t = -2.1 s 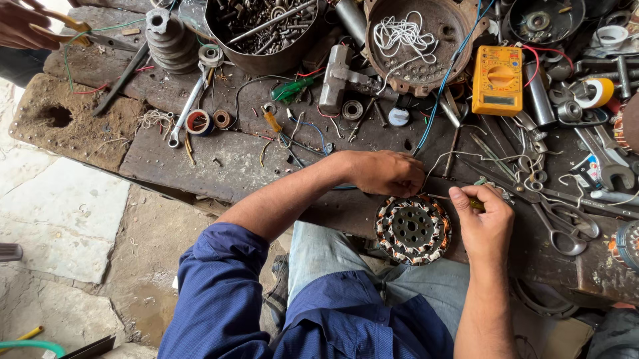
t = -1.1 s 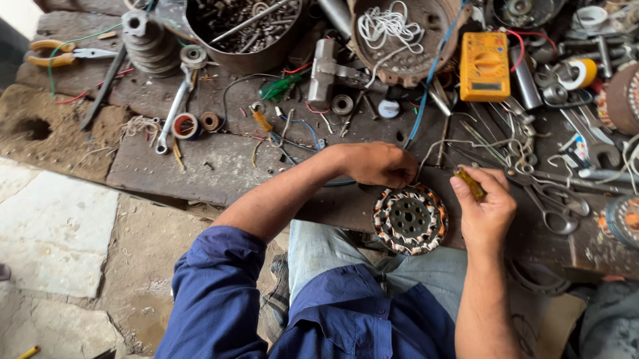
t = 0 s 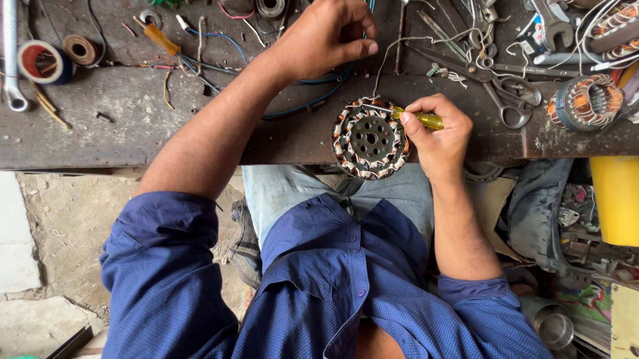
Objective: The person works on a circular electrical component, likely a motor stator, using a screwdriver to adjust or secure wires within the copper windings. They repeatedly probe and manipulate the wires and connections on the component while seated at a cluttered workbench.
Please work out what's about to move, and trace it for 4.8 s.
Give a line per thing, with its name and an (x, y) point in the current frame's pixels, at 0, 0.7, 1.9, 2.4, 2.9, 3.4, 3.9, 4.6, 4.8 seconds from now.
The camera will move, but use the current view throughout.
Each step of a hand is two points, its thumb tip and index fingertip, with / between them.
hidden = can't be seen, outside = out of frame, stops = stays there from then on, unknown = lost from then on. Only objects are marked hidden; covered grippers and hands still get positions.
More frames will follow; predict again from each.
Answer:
round stator with copper windings: (370, 138) (374, 138) (375, 140) (376, 141) (376, 139) (376, 139) (376, 147) (407, 86) (406, 84)
yellow-handled screwdriver: (407, 116) (404, 103) (406, 98) (404, 94) (408, 92) (414, 136) (413, 159) (420, 140) (419, 134)
long white string: (399, 41) (406, 35) (410, 38) (415, 40) (414, 39) (415, 39) (457, 41) stops
left hand: (373, 48)/(364, 38) (356, 103)/(362, 94) (360, 105)/(363, 95) (361, 106)/(366, 96) (359, 101)/(367, 94) (375, 117)/(383, 94) (395, 123)/(378, 104) (394, 62)/(377, 70) (392, 62)/(374, 69)
right hand: (403, 114)/(410, 111) (408, 108)/(407, 95) (406, 101)/(407, 89) (393, 101)/(401, 86) (397, 97)/(409, 82) (407, 136)/(419, 130) (401, 146)/(410, 156) (417, 141)/(422, 127) (417, 132)/(420, 119)

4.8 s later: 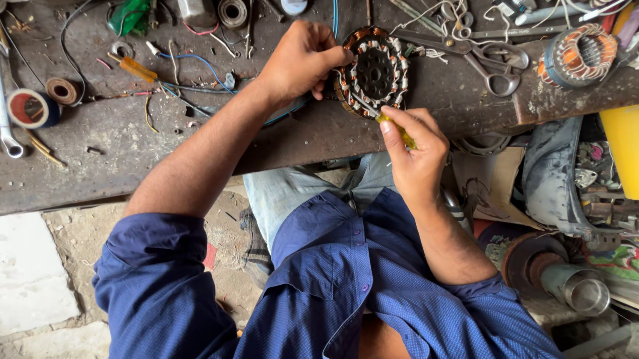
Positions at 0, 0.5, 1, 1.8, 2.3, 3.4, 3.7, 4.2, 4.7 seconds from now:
yellow-handled screwdriver: (387, 122) (381, 115) (373, 115) (378, 111) (377, 110) (378, 108) (378, 110) (375, 109) (398, 104)
left hand: (351, 54)/(336, 63) (350, 55)/(336, 61) (350, 55)/(335, 61) (353, 57)/(336, 62) (352, 55)/(338, 61) (353, 56)/(338, 61) (354, 56)/(339, 61) (354, 55)/(338, 62) (342, 44)/(321, 49)
right hand: (385, 120)/(385, 106) (376, 116)/(378, 102) (370, 120)/(375, 105) (377, 114)/(377, 99) (376, 112)/(378, 98) (377, 111)/(380, 98) (377, 111)/(380, 98) (373, 114)/(377, 100) (397, 108)/(400, 96)

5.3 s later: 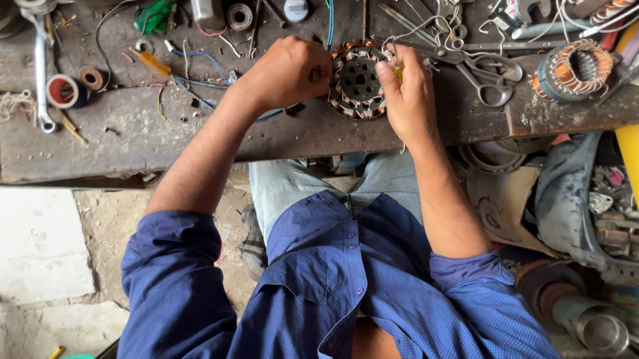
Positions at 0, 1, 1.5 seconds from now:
round stator with copper windings: (360, 80) (350, 122) (354, 136)
yellow-handled screwdriver: (397, 74) (412, 105) (417, 109)
short white string: (403, 148) (396, 135) (393, 129)
left hand: (322, 84)/(320, 81) (325, 91)/(324, 77) (335, 107)/(337, 103)
right hand: (378, 64)/(389, 51) (393, 90)/(390, 100) (399, 92)/(395, 107)

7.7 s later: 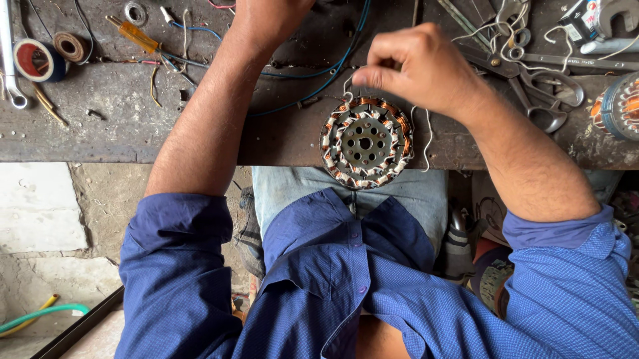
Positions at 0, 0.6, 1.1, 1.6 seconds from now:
long white string: (350, 84) (400, 81) stops
right hand: (355, 80)/(377, 72) (397, 16)/(408, 21) (382, 16)/(402, 22) (385, 25)/(411, 23)

